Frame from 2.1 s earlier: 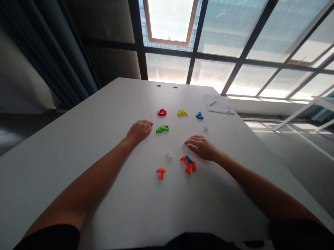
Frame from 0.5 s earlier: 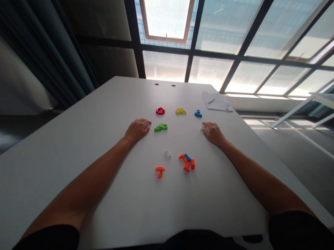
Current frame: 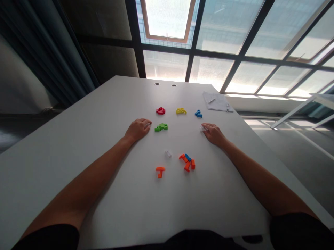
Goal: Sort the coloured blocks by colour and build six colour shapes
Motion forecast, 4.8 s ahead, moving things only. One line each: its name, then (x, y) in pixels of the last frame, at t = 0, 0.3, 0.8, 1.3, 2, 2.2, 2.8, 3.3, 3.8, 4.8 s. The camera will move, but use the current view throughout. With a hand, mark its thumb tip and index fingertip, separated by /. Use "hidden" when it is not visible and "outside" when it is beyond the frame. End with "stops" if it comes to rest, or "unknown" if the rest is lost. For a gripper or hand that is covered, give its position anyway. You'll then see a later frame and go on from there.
white block: (168, 154) (168, 154) (168, 154) (168, 153) (200, 126) stops
blue block: (188, 158) (188, 158) (188, 158) (188, 158) (188, 158) (188, 158) (188, 158) (187, 157) (186, 143) (201, 115)
right hand: (204, 131)/(199, 126) (204, 132)/(200, 125) (205, 132)/(199, 124) (170, 155)/(166, 156) (204, 126)/(195, 127) (205, 126)/(197, 127) (205, 126)/(199, 128) (190, 159)/(185, 161) (188, 145)/(186, 145) (203, 114)/(203, 113)

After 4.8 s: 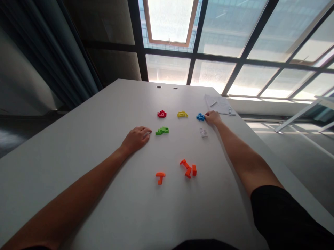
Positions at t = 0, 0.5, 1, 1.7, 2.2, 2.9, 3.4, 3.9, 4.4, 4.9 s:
orange angled block: (184, 163) (184, 163) (184, 163) (184, 163) (184, 163) (184, 163) (183, 151) (182, 128) stops
orange block: (194, 170) (194, 170) (194, 170) (194, 170) (194, 170) (194, 170) (194, 170) (194, 170) (194, 171) (185, 139)
right hand: (205, 117)/(205, 117) (205, 117)/(207, 117) (205, 116)/(208, 117) (206, 115)/(208, 116) (204, 116)/(203, 116) (194, 130)/(191, 131) (187, 158)/(183, 157) (184, 136)/(180, 130) (194, 171)/(191, 172) (186, 140)/(186, 142)

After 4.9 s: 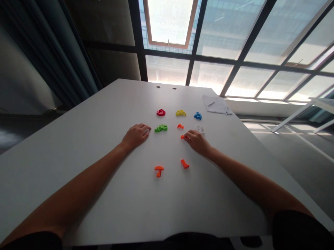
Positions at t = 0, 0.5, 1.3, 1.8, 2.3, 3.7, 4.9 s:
orange block: (183, 137) (182, 128) (182, 128) (182, 128) hidden hidden hidden
orange block: (185, 164) (185, 164) (185, 164) (181, 144) (182, 128) (182, 130) hidden
orange T-shaped block: (159, 170) (159, 170) (159, 170) (159, 170) (159, 170) (181, 142) (184, 133)
right hand: (184, 138)/(184, 140) (182, 130)/(180, 129) (184, 152)/(181, 153) (182, 143)/(182, 144) (182, 130)/(180, 126) (179, 144)/(177, 143) (185, 136)/(186, 128)

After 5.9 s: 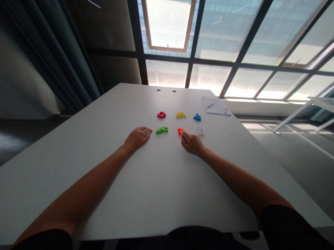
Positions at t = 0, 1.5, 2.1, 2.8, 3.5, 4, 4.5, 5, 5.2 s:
red block cluster: (161, 115) (161, 115) (161, 115) (161, 115) (161, 115) (161, 115) (161, 115) (170, 118) (173, 119)
left hand: (149, 134)/(152, 132) (149, 133)/(152, 131) (163, 170)/(167, 148) (164, 172)/(166, 150) (164, 171)/(166, 151) (163, 160)/(166, 153) (158, 131)/(160, 130) (175, 109)/(172, 109) (182, 110)/(176, 108)
right hand: (184, 140)/(182, 139) (183, 145)/(180, 146) (178, 171)/(175, 152) (179, 172)/(175, 153) (179, 172)/(175, 153) (178, 172)/(175, 154) (213, 128)/(208, 136) (208, 131)/(206, 129) (207, 126)/(207, 123)

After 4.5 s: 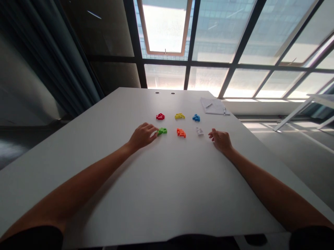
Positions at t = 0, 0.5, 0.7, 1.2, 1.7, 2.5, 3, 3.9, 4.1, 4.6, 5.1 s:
red block cluster: (160, 117) (170, 119) (172, 120) (171, 122) (170, 124) (170, 132) (166, 131) (159, 130) (151, 130) (144, 129) (138, 128)
yellow block cluster: (180, 117) (180, 117) (180, 117) (185, 122) (175, 133) (177, 137) stops
green block cluster: (162, 131) (162, 131) (162, 131) hidden hidden (165, 138) (161, 137) (154, 133) (146, 133) (134, 138) (131, 133)
blue block cluster: (196, 118) (196, 118) (196, 118) (194, 118) (176, 127) (179, 130) (182, 131) (179, 127) (171, 128) (152, 131) (147, 130)
white block: (199, 133) (199, 133) (199, 133) (199, 133) (192, 142) (188, 138) hidden hidden hidden hidden hidden
orange T-shaped block: (182, 134) (182, 134) (182, 134) (182, 134) (181, 140) (182, 145) (182, 145) hidden hidden hidden hidden
left hand: (157, 133)/(159, 132) (174, 111)/(171, 110) (181, 111)/(175, 110) (185, 124)/(183, 123) (175, 135)/(174, 124) (173, 122)/(173, 120) (185, 136)/(184, 126) (185, 140)/(183, 133) (175, 139)/(174, 131) (155, 134)/(157, 127) (167, 137)/(166, 130)
right hand: (212, 127)/(208, 136) (208, 131)/(206, 129) (207, 126)/(207, 123) (193, 115)/(195, 113) (176, 120)/(173, 121) (181, 153)/(184, 129) (187, 139)/(189, 126) (196, 129)/(193, 130) (194, 130)/(191, 132) (190, 135)/(187, 135) (190, 137)/(186, 137)

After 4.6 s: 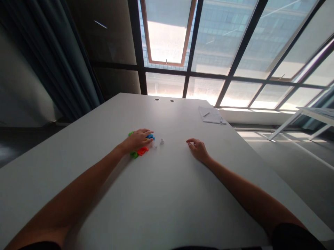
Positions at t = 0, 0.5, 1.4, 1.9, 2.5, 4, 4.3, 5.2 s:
red block cluster: (143, 135) (136, 134) (128, 133) (125, 135) (125, 135) (125, 135) (125, 135) (140, 137)
yellow block cluster: (175, 145) (175, 145) (123, 140) (121, 142) (121, 142) (121, 142) hidden hidden
green block cluster: (133, 144) (130, 139) (123, 132) (122, 132) (122, 132) (122, 132) (122, 132) (136, 148)
blue block cluster: (150, 138) (146, 137) (137, 135) (135, 136) (135, 136) (135, 136) hidden hidden
left hand: (154, 140)/(156, 134) (165, 144)/(164, 136) (141, 153)/(143, 140) (158, 158)/(161, 149) (161, 153)/(164, 147) (166, 163)/(166, 149) (149, 140)/(147, 129) unknown
right hand: (188, 143)/(185, 143) (188, 145)/(184, 144) (187, 146)/(184, 146) (187, 146)/(184, 146) (189, 146)/(185, 141) (178, 163)/(180, 148) (179, 163)/(180, 149) unknown

